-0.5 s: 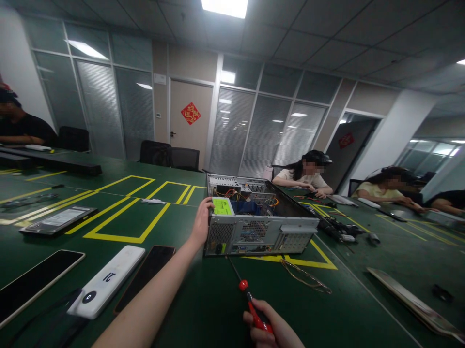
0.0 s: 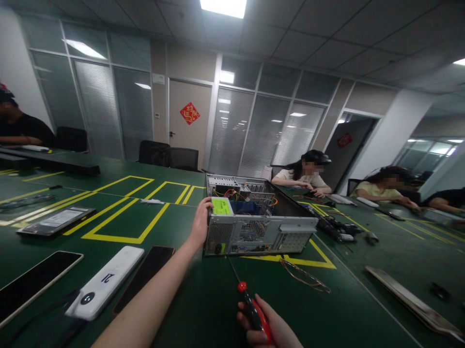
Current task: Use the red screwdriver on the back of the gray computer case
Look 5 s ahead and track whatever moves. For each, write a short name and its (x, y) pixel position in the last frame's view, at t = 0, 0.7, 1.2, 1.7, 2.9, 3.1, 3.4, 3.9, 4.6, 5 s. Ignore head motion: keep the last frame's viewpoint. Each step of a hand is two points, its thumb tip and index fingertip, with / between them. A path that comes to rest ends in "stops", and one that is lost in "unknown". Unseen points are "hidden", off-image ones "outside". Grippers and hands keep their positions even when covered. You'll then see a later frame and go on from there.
red and black screwdriver: (246, 295) (243, 296) (245, 294) (243, 294) (244, 296) (247, 294) (245, 294) (243, 295) (252, 279) (250, 276)
right hand: (252, 293)/(242, 308) (250, 297)/(235, 304) (249, 294)/(239, 306) (243, 301)/(242, 317) (245, 293)/(239, 303) (246, 295)/(244, 313) (246, 294)/(239, 310) (247, 295)/(240, 305) (260, 282)/(245, 288) (259, 279)/(244, 285)

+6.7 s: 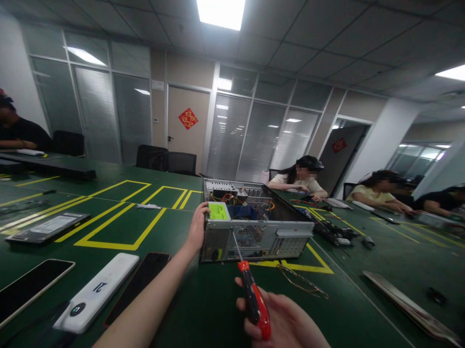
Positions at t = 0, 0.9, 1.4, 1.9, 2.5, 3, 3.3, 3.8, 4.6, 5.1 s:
red and black screwdriver: (247, 276) (264, 260) (261, 265) (262, 255) (255, 264) (254, 268) (255, 267) (258, 267) (263, 264) (259, 268)
right hand: (267, 292)/(243, 282) (277, 288)/(277, 269) (276, 280)/(276, 276) (274, 272)/(279, 251) (264, 288)/(265, 265) (275, 303)/(253, 289) (266, 293)/(258, 276) (270, 292)/(273, 283) (272, 283)/(270, 267) (269, 284)/(262, 270)

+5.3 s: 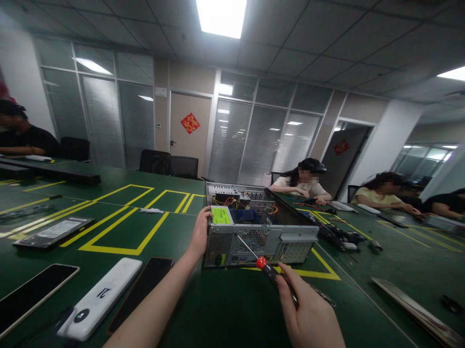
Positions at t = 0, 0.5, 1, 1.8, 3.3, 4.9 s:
red and black screwdriver: (267, 270) (266, 268) (268, 268) (262, 261) (259, 274) (222, 314)
right hand: (277, 278)/(275, 265) (275, 282)/(275, 274) (279, 277)/(275, 272) (284, 269)/(273, 266) (268, 289)/(266, 278) (219, 317)/(215, 339)

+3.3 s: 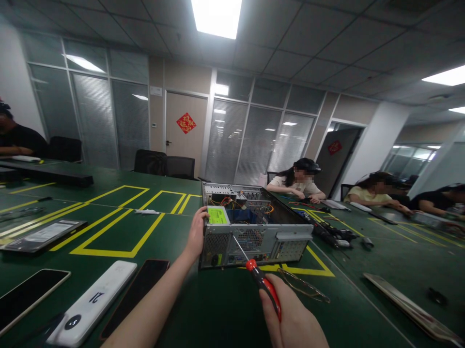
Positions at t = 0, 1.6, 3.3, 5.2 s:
red and black screwdriver: (256, 273) (219, 314) (210, 309) hidden
right hand: (264, 287)/(262, 277) (217, 317)/(213, 339) (214, 337)/(205, 347) unknown

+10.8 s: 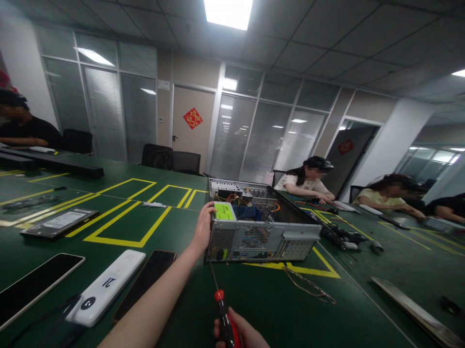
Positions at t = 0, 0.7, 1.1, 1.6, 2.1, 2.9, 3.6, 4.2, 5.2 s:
red and black screwdriver: (222, 304) (220, 304) (223, 301) (223, 303) (225, 302) (232, 284) (230, 281) (218, 275) (218, 273)
right hand: (219, 302)/(214, 323) (218, 301)/(211, 320) (219, 305)/(218, 331) (219, 302)/(217, 319) (225, 298)/(217, 315) (240, 284)/(222, 297) (233, 279)/(222, 295) (230, 332)/(209, 280) (231, 308)/(212, 269)

